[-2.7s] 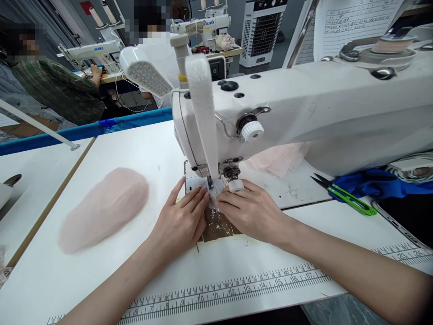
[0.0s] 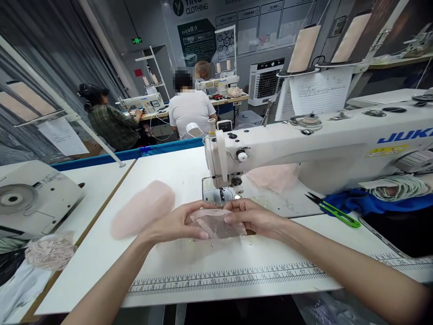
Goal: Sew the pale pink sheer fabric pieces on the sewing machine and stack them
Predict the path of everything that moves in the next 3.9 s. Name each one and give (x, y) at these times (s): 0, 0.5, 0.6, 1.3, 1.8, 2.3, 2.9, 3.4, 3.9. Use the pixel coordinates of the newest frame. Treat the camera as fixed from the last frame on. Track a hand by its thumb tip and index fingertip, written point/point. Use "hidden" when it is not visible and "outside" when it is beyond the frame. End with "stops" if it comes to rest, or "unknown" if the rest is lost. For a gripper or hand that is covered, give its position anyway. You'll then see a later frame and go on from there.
pale pink sheer fabric piece: (216, 224) (198, 240) (194, 244) (171, 274) (162, 280) (154, 247) (140, 203) (143, 205) (140, 209)
left hand: (211, 223)/(214, 217) (193, 215)/(198, 227) (189, 219)/(196, 227) outside (161, 228)/(168, 211) (153, 230)/(152, 242) (146, 181)/(148, 183) (136, 189)/(139, 184) (197, 222)/(203, 218)
right hand: (225, 222)/(225, 216) (224, 252)/(220, 239) (215, 240)/(218, 243) (185, 228)/(189, 236) (185, 243)/(178, 229) (173, 225)/(171, 217) (162, 193)/(157, 181) (170, 205)/(166, 186) (253, 205)/(241, 203)

